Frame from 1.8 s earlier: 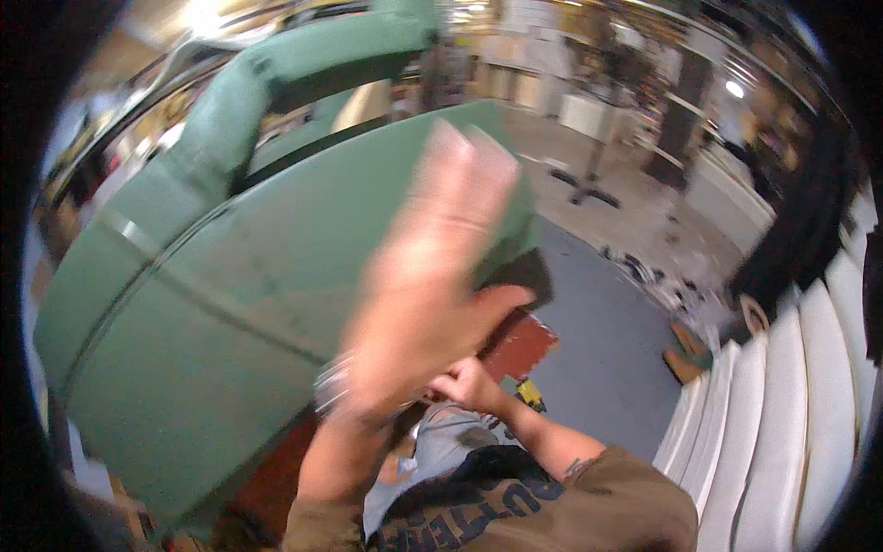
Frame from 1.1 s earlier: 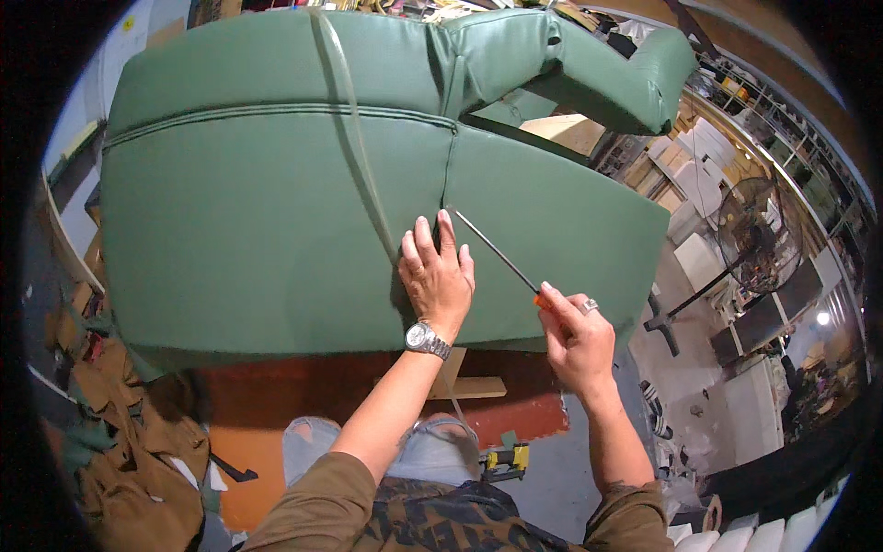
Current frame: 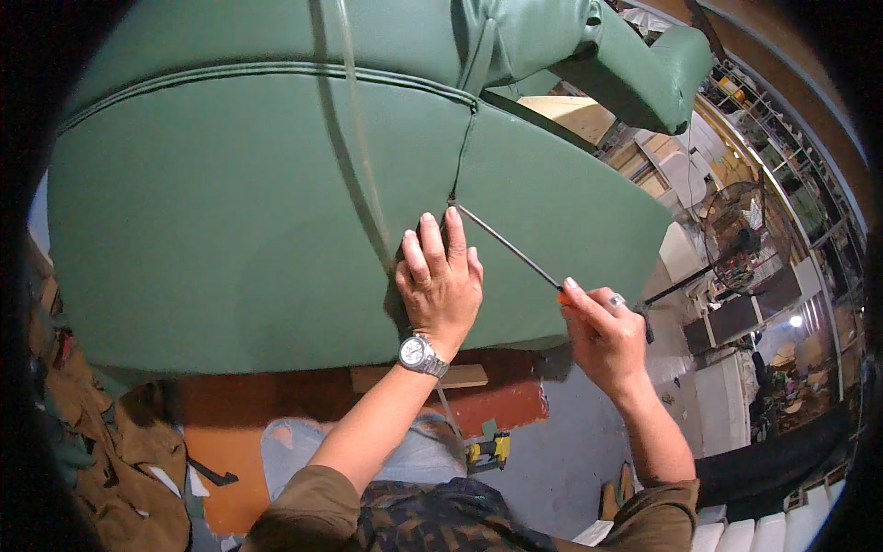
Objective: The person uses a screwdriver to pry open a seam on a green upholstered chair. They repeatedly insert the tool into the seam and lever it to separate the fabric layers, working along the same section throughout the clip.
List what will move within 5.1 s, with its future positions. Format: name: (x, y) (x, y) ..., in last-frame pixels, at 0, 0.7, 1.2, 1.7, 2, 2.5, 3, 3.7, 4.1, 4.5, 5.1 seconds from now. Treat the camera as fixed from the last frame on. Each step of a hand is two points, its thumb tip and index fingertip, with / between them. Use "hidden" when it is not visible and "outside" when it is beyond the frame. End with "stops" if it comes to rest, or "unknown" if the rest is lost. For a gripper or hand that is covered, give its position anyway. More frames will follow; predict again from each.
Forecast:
orange-handled screwdriver: (541, 273) (474, 273) (504, 344) (521, 356) (523, 362) (545, 395) (523, 326) (531, 288) (538, 285) (518, 281) (467, 290)
left hand: (465, 252)/(449, 213) (435, 200)/(428, 190) (406, 181)/(395, 179) (390, 168)/(375, 171) (371, 154)/(363, 162) (637, 342)/(643, 302) (438, 265)/(428, 221) (449, 267)/(443, 223) (450, 267)/(443, 224) (441, 269)/(437, 229) (434, 218)/(423, 211)
right hand: (566, 309)/(561, 280) (494, 304)/(490, 282) (506, 375)/(516, 353) (519, 388)/(528, 366) (520, 396)/(530, 375) (546, 398)/(547, 383) (536, 362)/(546, 341) (561, 324)/(557, 305) (569, 318)/(564, 296) (543, 313)/(543, 294) (480, 323)/(492, 305)

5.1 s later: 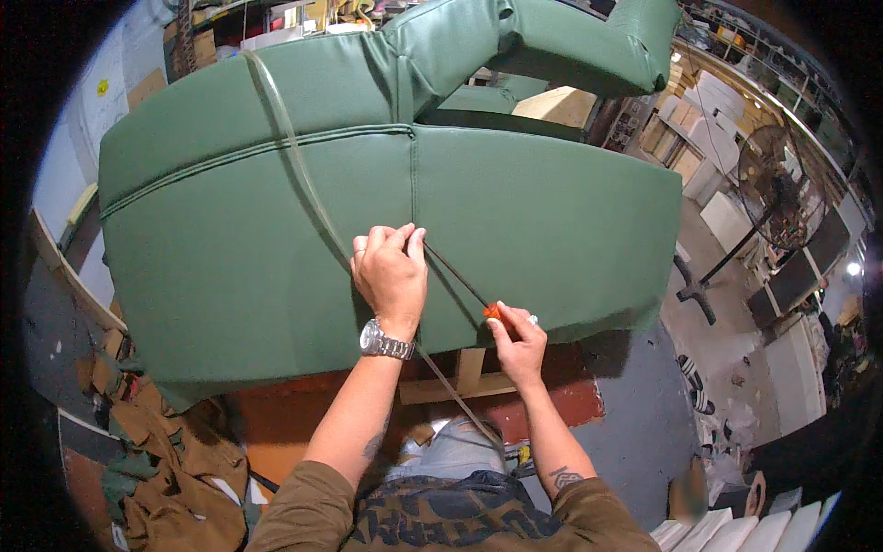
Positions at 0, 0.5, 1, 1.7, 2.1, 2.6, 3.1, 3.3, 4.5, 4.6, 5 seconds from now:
orange-handled screwdriver: (473, 293) (452, 303) (463, 294) (434, 322) (456, 373) (564, 364) (515, 306) (505, 296) (495, 294) (487, 300) (473, 309)
left hand: (418, 233)/(408, 228) (405, 240)/(397, 226) (411, 234)/(403, 220) (356, 219)/(380, 203) (168, 234)/(182, 200) (431, 262)/(403, 239) (454, 282)/(424, 251) (455, 286)/(432, 254) (427, 262)/(416, 242) (424, 254)/(414, 243) (412, 247)/(406, 241)
right hand: (491, 322)/(499, 302) (460, 332)/(474, 322) (481, 317)/(474, 321) (462, 338)/(433, 349) (483, 393)/(470, 398) (569, 385)/(557, 386) (540, 342)/(537, 314) (541, 327)/(527, 304) (519, 317)/(511, 302) (510, 322)/(500, 310) (491, 342)/(495, 322)

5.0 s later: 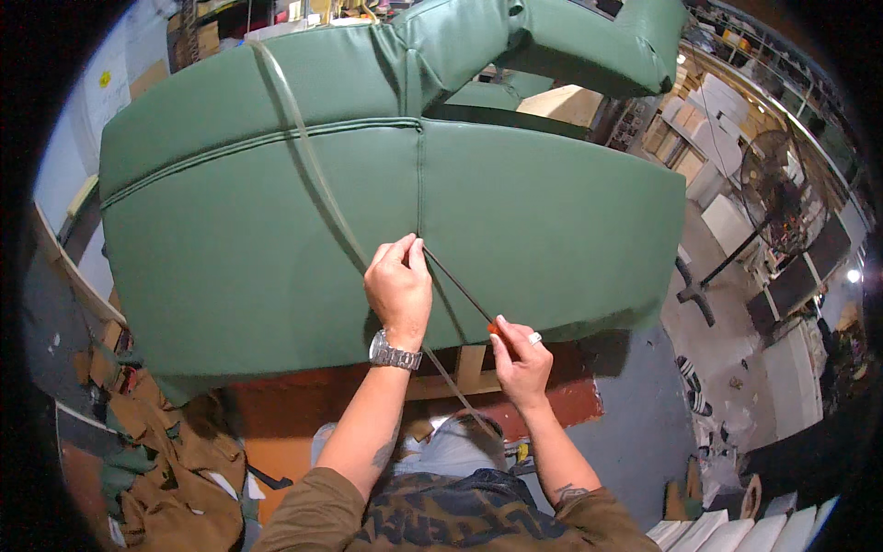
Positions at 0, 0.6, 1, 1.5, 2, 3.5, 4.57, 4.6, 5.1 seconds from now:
orange-handled screwdriver: (476, 306) (468, 307) (457, 318) (437, 321) (458, 349) (516, 363) (511, 304) (511, 305) (499, 296)
left hand: (416, 242)/(410, 237) (419, 246)/(411, 238) (424, 244)/(411, 227) (423, 233)/(410, 222) (239, 240)/(248, 232) (458, 321)/(407, 280) (464, 304)/(434, 260) stops
right hand: (493, 339)/(498, 320) (478, 337)/(485, 319) (466, 338)/(456, 346) (435, 344)/(444, 328) (465, 383)/(476, 364) (536, 396)/(537, 372) (547, 337)/(531, 314) (548, 338)/(532, 315) (548, 341)/(520, 303)

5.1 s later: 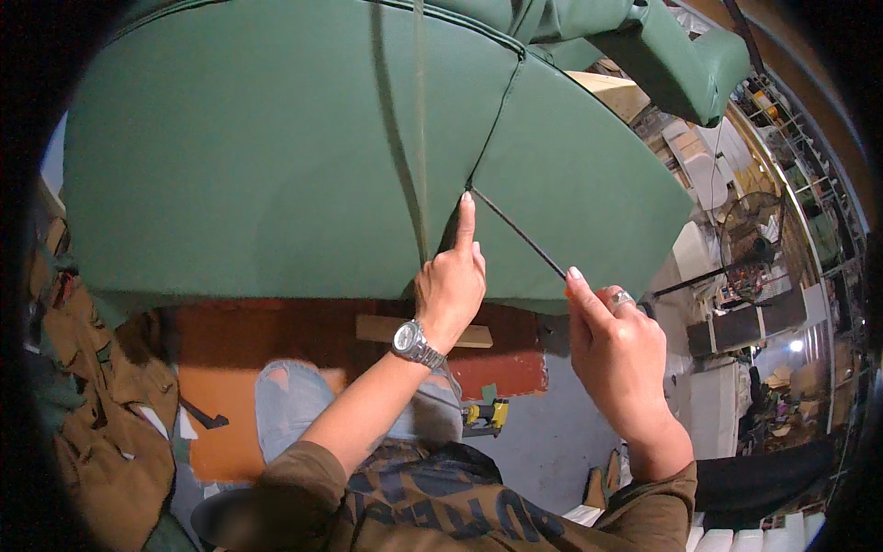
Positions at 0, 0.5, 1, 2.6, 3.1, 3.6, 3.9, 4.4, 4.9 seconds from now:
orange-handled screwdriver: (546, 258) (519, 257) (512, 251) (476, 346) (530, 339) (544, 284) (549, 281) (546, 275) (542, 275)
right hand: (584, 317)/(571, 272) (537, 288)/(537, 268) (528, 281)/(534, 268) (495, 376)/(481, 373) (527, 360)/(526, 347) (565, 333)/(572, 301) (572, 329)/(572, 298) (578, 323)/(570, 287) (582, 341)/(567, 288)

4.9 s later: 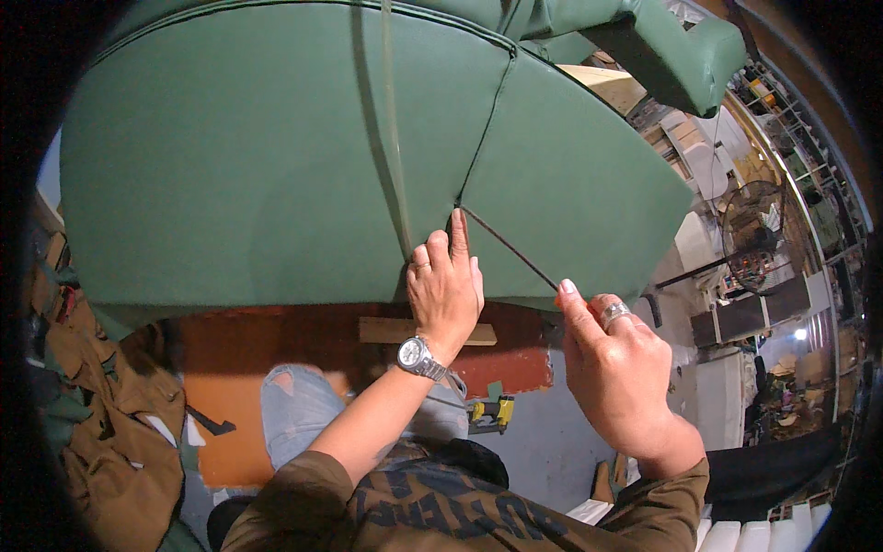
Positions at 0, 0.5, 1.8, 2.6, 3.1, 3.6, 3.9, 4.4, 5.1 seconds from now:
orange-handled screwdriver: (541, 275) (542, 278) (540, 274) (542, 282) (512, 277) (499, 287) (490, 282) (490, 280) (461, 347)
left hand: (473, 263)/(452, 208) (470, 263)/(446, 213) (454, 258)/(450, 210) (457, 265)/(449, 214) (451, 265)/(447, 212) (447, 264)/(448, 213) (447, 264)/(447, 214) (442, 263)/(446, 213) (435, 270)/(435, 245)
right hand: (583, 340)/(566, 287) (572, 320)/(565, 292) (569, 313)/(564, 290) (579, 331)/(567, 296) (536, 305)/(537, 282) (513, 321)/(520, 302) (499, 314)/(506, 293) (501, 308)/(506, 300) (483, 368)/(472, 367)

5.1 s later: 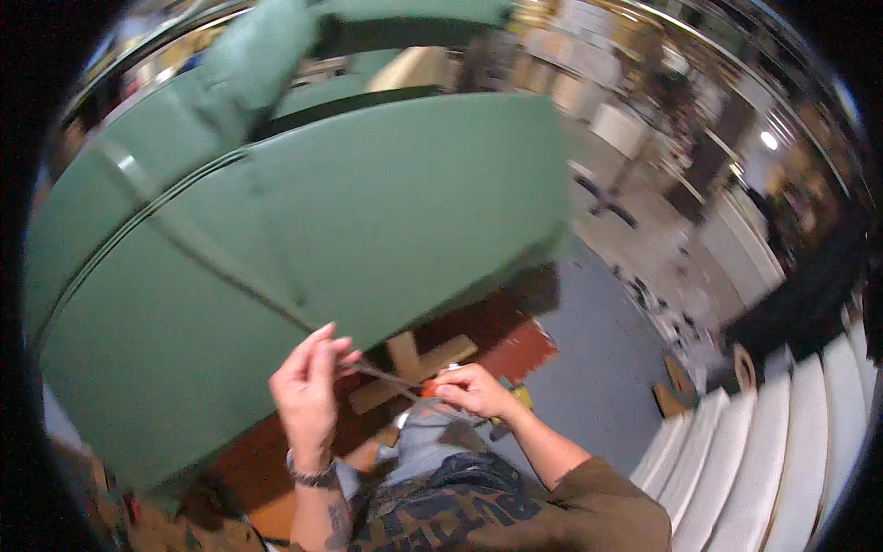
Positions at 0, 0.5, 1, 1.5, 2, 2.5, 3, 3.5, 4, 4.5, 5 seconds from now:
orange-handled screwdriver: (407, 384) (442, 399) (481, 375) (436, 342) (426, 330) (409, 322) (407, 314) (410, 322) (407, 373) (383, 399) (392, 360)
left hand: (317, 349)/(314, 326) (521, 433)/(532, 373) (342, 340)/(304, 321) (368, 330)/(324, 306) (362, 326)/(314, 304) (362, 332)/(322, 301) (366, 329)/(320, 299) (363, 338)/(325, 309) (279, 319)/(295, 292) (299, 294)/(330, 227) (314, 279)/(316, 206)
right hand: (435, 391)/(430, 394) (469, 424)/(463, 419) (492, 402)/(494, 395) (472, 369)/(464, 343) (466, 357)/(452, 332) (454, 346)/(428, 323) (459, 337)/(427, 315) (458, 348)/(433, 320) (414, 413)/(409, 398) (409, 437)/(403, 413) (427, 394)/(410, 365)

